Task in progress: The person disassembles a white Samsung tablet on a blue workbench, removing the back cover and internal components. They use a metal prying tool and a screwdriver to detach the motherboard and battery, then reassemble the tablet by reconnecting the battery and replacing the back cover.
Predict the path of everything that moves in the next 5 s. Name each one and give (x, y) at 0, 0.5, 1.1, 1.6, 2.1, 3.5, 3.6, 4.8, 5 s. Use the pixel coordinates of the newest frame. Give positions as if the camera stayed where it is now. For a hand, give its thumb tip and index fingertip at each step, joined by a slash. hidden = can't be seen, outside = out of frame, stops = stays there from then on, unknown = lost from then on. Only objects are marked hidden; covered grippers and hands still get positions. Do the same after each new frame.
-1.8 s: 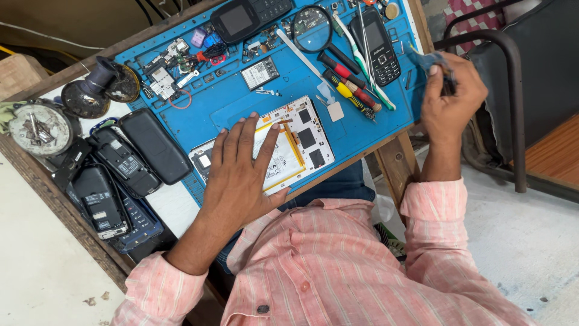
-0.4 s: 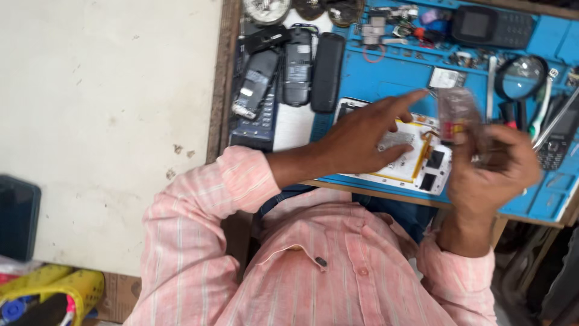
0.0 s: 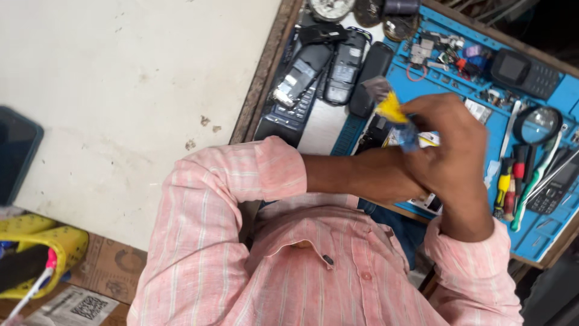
blue and yellow plastic packet: (394, 110) (378, 151) hidden hidden hidden hidden hidden hidden hidden
left hand: (409, 195)/(411, 191) (381, 163)/(377, 125) (161, 41)/(148, 27) (163, 77)/(149, 61) (202, 103)/(186, 83) (376, 203)/(425, 165) (376, 203)/(425, 165) stops
right hand: (412, 127)/(412, 112) (400, 145)/(391, 141) (394, 180)/(391, 163) (415, 184)/(417, 167) (440, 187)/(445, 170) (502, 212)/(550, 217) (502, 212)/(550, 217) (517, 194)/(563, 196) (524, 197)/(555, 200)

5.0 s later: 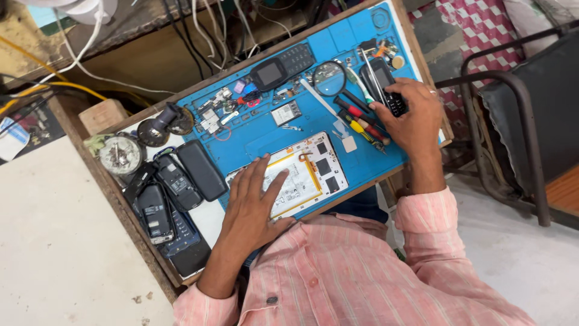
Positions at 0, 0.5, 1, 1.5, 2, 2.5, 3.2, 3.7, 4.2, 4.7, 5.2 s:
opened white Samsung tablet: (289, 181) (289, 181) (289, 181) (289, 181) (289, 181) (289, 181) (289, 181) (289, 185) (292, 200) stops
metal tweezers: (375, 78) (385, 75) (400, 68) (398, 75) stops
translucent plastic scrap: (340, 128) (340, 128) (340, 128) (340, 128) (353, 132) (431, 49) (423, 71) (414, 115) stops
left hand: (290, 221)/(286, 172) (290, 221)/(284, 170) (293, 221)/(282, 166) (291, 217)/(282, 171) (290, 220)/(281, 170) (291, 223)/(280, 166) (293, 222)/(281, 165) (293, 217)/(277, 160) (288, 231)/(284, 177) stops
right hand: (373, 105)/(389, 88) (402, 98)/(407, 92) (411, 96)/(420, 83) (352, 142)/(355, 128) (352, 142)/(354, 125) (438, 52)/(441, 44) (430, 76)/(437, 73) (438, 112)/(439, 102) (348, 151)/(347, 132) (346, 142)/(348, 134) (347, 143)/(335, 126)

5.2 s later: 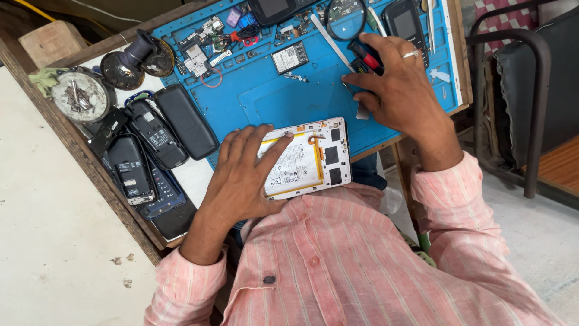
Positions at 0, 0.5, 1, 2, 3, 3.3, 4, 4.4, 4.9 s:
small white square piece: (363, 111) (363, 111) (363, 111) (363, 111) (362, 112) (396, 98) hidden hidden hidden
left hand: (284, 197)/(286, 135) (286, 196)/(286, 133) (285, 196)/(286, 133) (284, 193)/(283, 129) (284, 192)/(282, 131) (285, 191)/(282, 133) (280, 195)/(283, 134) (282, 197)/(278, 126) (283, 198)/(275, 128)
right hand: (357, 100)/(346, 79) (357, 99)/(347, 86) (356, 97)/(345, 82) (445, 80)/(457, 75) (364, 118)/(368, 103) (394, 85)/(400, 78) (354, 94)/(352, 86) (330, 99)/(326, 89) (313, 62)/(312, 52)

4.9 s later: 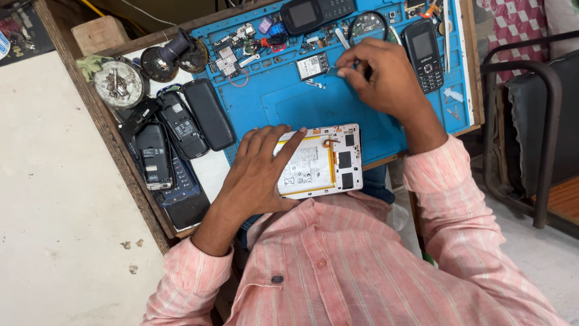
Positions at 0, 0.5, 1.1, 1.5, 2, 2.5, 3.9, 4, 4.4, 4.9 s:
opened white Samsung tablet: (301, 163) (298, 164) (307, 151) (300, 148) (296, 156) (303, 168) (303, 168) (303, 168) (289, 148) (288, 134)
plain black phone case: (209, 114) (209, 114) (209, 114) (209, 114) (209, 114) (223, 101) (156, 143) (163, 149) stops
small white phone battery: (312, 66) (312, 66) (312, 66) (312, 66) (312, 66) (318, 63) (325, 62) (321, 60) (315, 55) (315, 55)
thin metal bracket: (315, 83) (329, 71) hidden hidden hidden hidden hidden hidden hidden hidden
left hand: (300, 199)/(301, 130) (300, 196)/(302, 134) (302, 187)/(299, 129) (297, 187)/(295, 124) (307, 188)/(296, 120) (245, 127)/(219, 91) (185, 132)/(145, 114) (210, 134)/(176, 108) (283, 157)/(287, 106) (290, 163)/(281, 91)
right hand: (340, 73)/(340, 64) (338, 76)/(337, 65) (473, 43)/(476, 33) (346, 68)/(358, 50) (308, 81)/(330, 42) (307, 80)/(322, 47) (320, 80)/(322, 51) (323, 81)/(326, 51) (340, 76)/(346, 47) outside

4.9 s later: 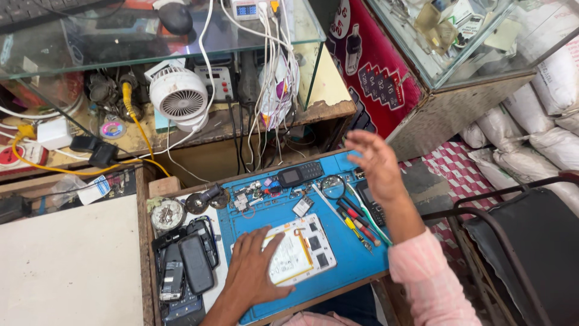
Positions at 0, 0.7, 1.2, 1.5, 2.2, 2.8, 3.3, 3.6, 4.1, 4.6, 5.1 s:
opened white Samsung tablet: (285, 254) (286, 257) (286, 257) (284, 255) (281, 240) (279, 228) (281, 225) (283, 233) (288, 244) (280, 233) (273, 195)
left hand: (289, 291)/(281, 232) (290, 296)/(282, 236) (289, 297)/(281, 238) (288, 292)/(280, 236) (289, 278)/(269, 226) (284, 270)/(258, 221) (280, 268)/(263, 222) (285, 276)/(270, 226) (294, 289)/(274, 229) (283, 259)/(274, 215) (237, 212)/(286, 193)
right hand: (363, 153)/(355, 133) (402, 49)/(361, 42) (393, 81)/(358, 85) (382, 91)/(356, 96) (338, 195)/(329, 189) (332, 218)/(313, 205) (298, 251)/(299, 209) (301, 259)/(298, 198) (313, 269)/(296, 215) (329, 246)/(302, 221) (385, 207)/(337, 196)

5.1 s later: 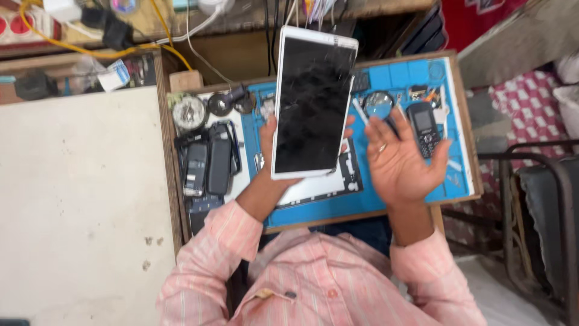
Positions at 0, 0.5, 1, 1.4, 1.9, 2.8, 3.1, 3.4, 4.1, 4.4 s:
opened white Samsung tablet: (313, 104) (307, 100) (324, 104) (336, 102) (331, 119) (335, 137) (304, 132) (298, 122) (306, 116) (363, 117)
left hand: (268, 118)/(330, 104) (272, 108)/(323, 96) (327, 120)/(316, 86) (344, 129)/(325, 84) (343, 140)/(326, 92) (314, 145)/(356, 106) (273, 143)/(327, 100) (246, 129)/(314, 95) (274, 120)/(321, 100) (340, 141)/(323, 94)
right hand: (451, 142)/(392, 117) (437, 107)/(415, 79) (330, 178)/(332, 122) (336, 178)/(342, 115) (337, 188)/(338, 121) (395, 179)/(335, 145) (371, 170)/(361, 154) (343, 190)/(367, 155) (295, 188)/(312, 132) (360, 180)/(374, 138)

